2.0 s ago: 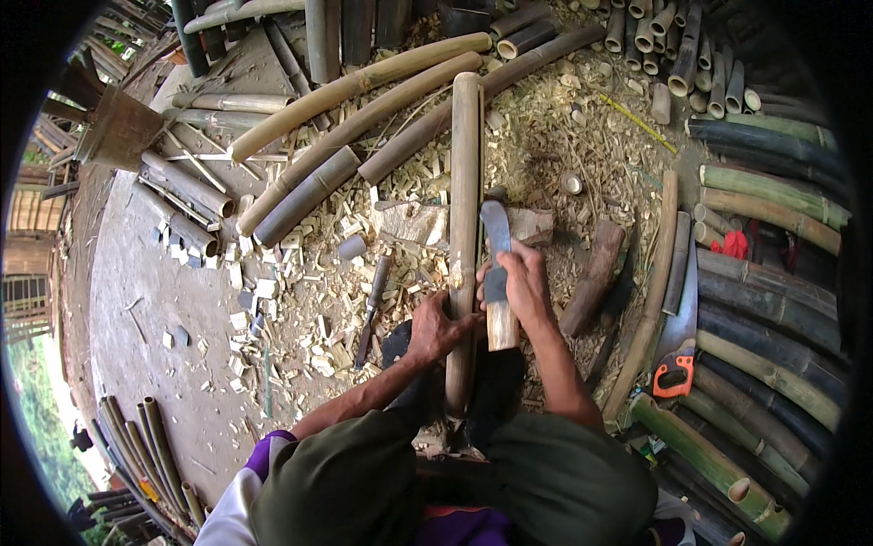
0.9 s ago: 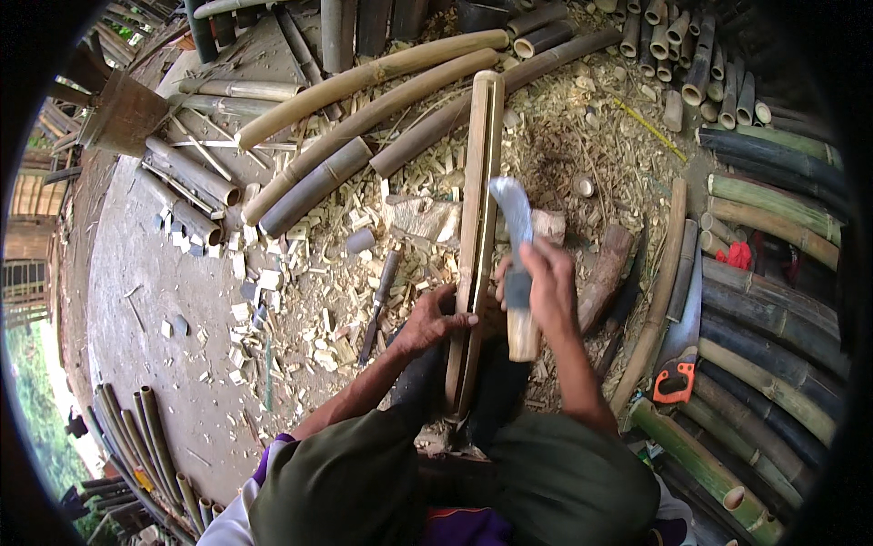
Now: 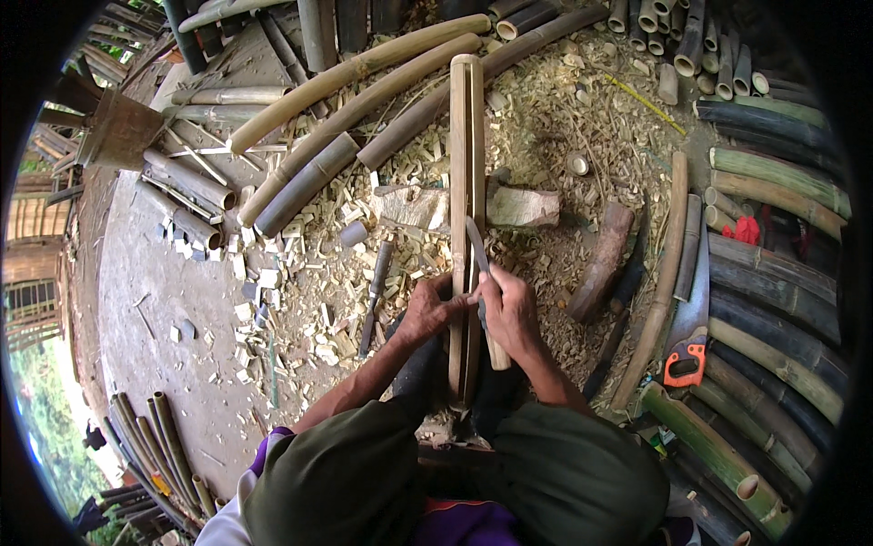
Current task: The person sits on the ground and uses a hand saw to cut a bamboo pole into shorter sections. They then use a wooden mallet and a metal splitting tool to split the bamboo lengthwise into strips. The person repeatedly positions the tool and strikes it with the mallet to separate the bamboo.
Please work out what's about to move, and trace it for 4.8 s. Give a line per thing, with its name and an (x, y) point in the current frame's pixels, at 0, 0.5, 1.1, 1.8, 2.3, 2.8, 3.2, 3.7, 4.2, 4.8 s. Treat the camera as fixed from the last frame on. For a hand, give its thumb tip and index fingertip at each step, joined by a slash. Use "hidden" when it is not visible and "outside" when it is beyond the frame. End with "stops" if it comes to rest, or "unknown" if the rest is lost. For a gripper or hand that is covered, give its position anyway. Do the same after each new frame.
slotted bamboo pole: (465, 222) (466, 221) (468, 220) (468, 228) (465, 226) (467, 221) (466, 227) (465, 231) (464, 202) (587, 116)
curved knife with wooden handle: (487, 287) (491, 237) (481, 134) (500, 329) (495, 323) (509, 283) (499, 339) (506, 313) (558, 274) (804, 436)
left hand: (476, 298)/(470, 285) (475, 300)/(467, 289) (475, 300)/(468, 287) (474, 313)/(467, 290) (476, 310)/(465, 295) (478, 304)/(464, 289) (480, 298)/(464, 284) (488, 304)/(462, 295) (482, 286)/(465, 270) (615, 211)/(594, 113)
right hand: (483, 273)/(484, 283) (486, 220)/(490, 236) (475, 104)/(476, 120) (497, 323)/(498, 329) (487, 305)/(490, 315) (490, 258)/(490, 276) (496, 311)/(488, 315) (497, 283)/(493, 290) (551, 243)/(536, 249) unknown

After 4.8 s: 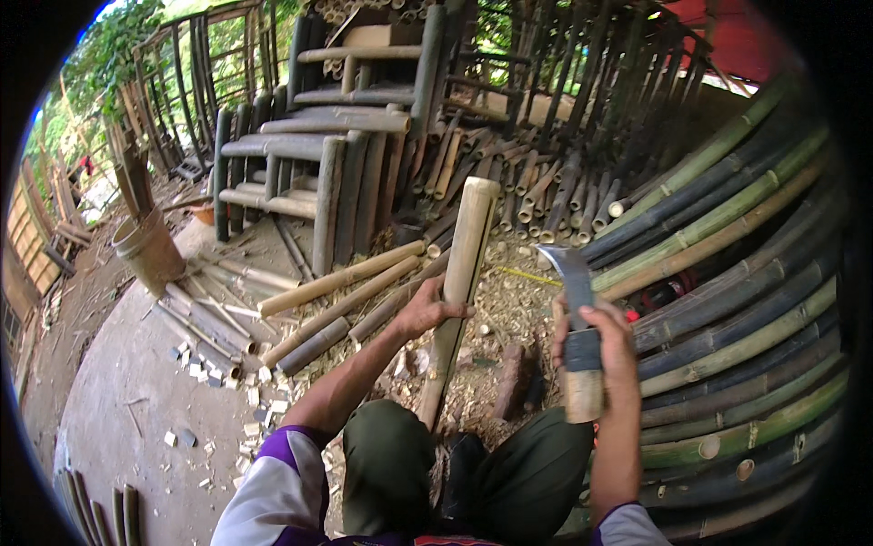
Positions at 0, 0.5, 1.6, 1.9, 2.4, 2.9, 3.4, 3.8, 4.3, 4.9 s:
slotted bamboo pole: (458, 289) (484, 309) (425, 300) (412, 303) (383, 300) (412, 312) (416, 313) (399, 300) (387, 308) (381, 302)
curved knife with wooden handle: (580, 328) (562, 342) (458, 413) (451, 445) (459, 450) (470, 281) (460, 271) (429, 360) (428, 421) (486, 375)
left hand: (470, 316)/(465, 289) (506, 223)/(510, 207) (425, 181)/(436, 185) (391, 173)/(414, 189) (357, 179)/(366, 175) (401, 182)/(419, 178) (410, 185)/(422, 179) (378, 164)/(390, 160) (351, 159)/(364, 158) (366, 195)/(350, 170)
right hand: (590, 305)/(566, 300) (571, 309)/(548, 304) (455, 392)/(445, 396) (444, 427)/(436, 432) (458, 429)/(452, 434) (485, 296)/(463, 243) (476, 294)/(456, 240) (446, 371)/(432, 337) (439, 434)/(429, 408) (485, 394)/(486, 367)

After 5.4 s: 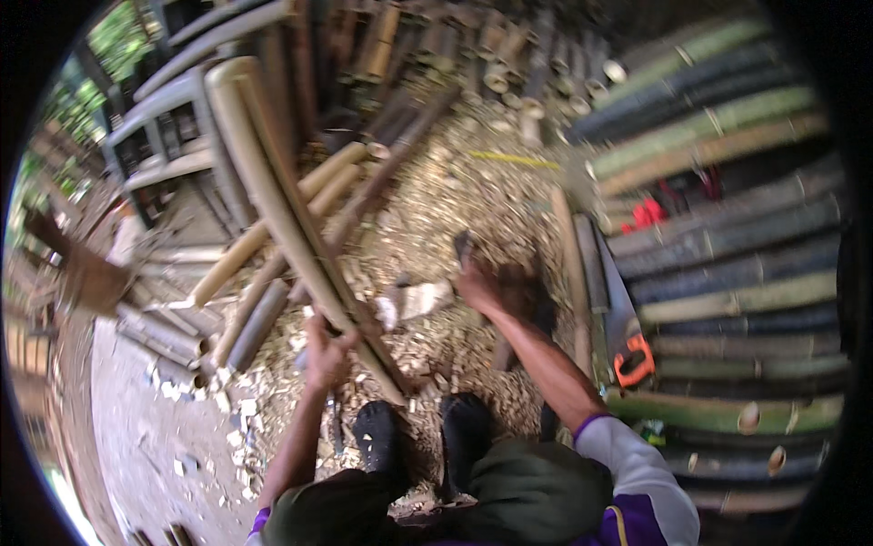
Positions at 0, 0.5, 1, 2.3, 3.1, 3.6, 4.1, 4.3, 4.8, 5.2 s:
slotted bamboo pole: (297, 239) (535, 248) (597, 267) (574, 297) stops
pale whole bamboo pole: (256, 235) (256, 235) (256, 235) (269, 236) (390, 322) (390, 325) (389, 326) (390, 330) (382, 331) (382, 331)
metal chisel: (337, 420) (337, 420) (337, 420) (337, 420) (337, 420) (337, 420) (322, 394) (317, 383) (296, 321) (308, 278)
pale wooden support block: (396, 307) (365, 313) (367, 317) (367, 317) (367, 317) (360, 321) (350, 324) stops
left hand: (348, 334)/(329, 301) (415, 303)/(416, 284) (400, 358)/(402, 326) (259, 296)/(246, 276) (337, 345)/(317, 309) (352, 341)/(342, 303) (341, 348)/(316, 326) (330, 392)/(315, 387) (298, 281)/(308, 284) (344, 240)/(351, 236)
right hand: (436, 280)/(451, 248) (523, 328)/(548, 309) (585, 342)/(607, 334) (458, 267)/(477, 258) (389, 354)/(397, 338) (387, 354)/(410, 330) (386, 355)/(409, 328) (383, 357)/(403, 336) (487, 324)/(521, 305) (501, 326)/(537, 312)

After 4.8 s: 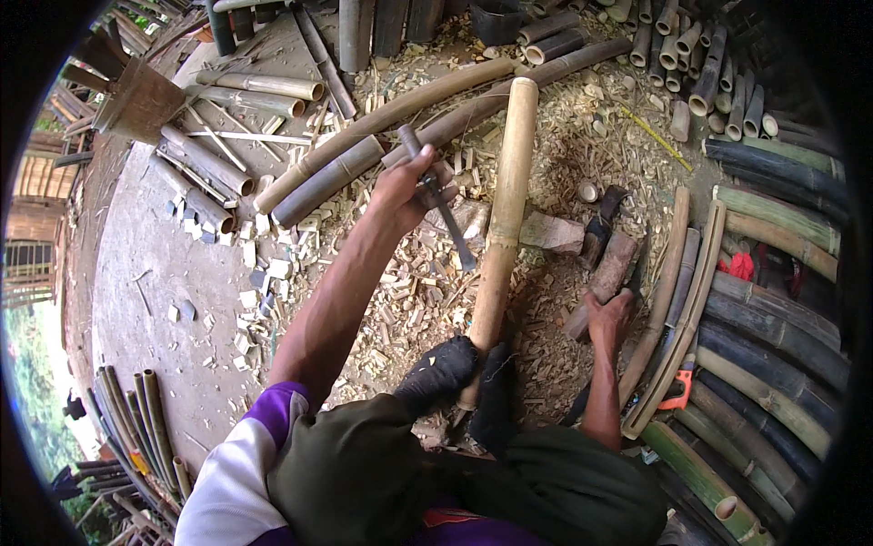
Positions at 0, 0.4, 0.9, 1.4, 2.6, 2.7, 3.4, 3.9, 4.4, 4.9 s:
metal chisel: (435, 195) (490, 148) (532, 161) (533, 163) (480, 165) (484, 167) (530, 191) (526, 182) (538, 188) (604, 221)
wooden club mallet: (603, 284) (615, 290) (646, 278) (637, 276) (501, 33) outside hidden hidden hidden (682, 273)
left hand: (425, 148)/(434, 156) (514, 128)/(521, 128) (588, 158)/(573, 175) (581, 166)/(582, 170) (531, 147)/(525, 166) (532, 148)/(525, 167) (575, 180)/(572, 187) (556, 163)/(539, 187) (561, 168)/(545, 181) (560, 213)/(548, 223)
right hand: (587, 290)/(624, 289) (595, 298)/(628, 302) (633, 309)/(625, 294) (624, 309)/(621, 290) (593, 115)/(580, 2) (598, 87)/outside unknown

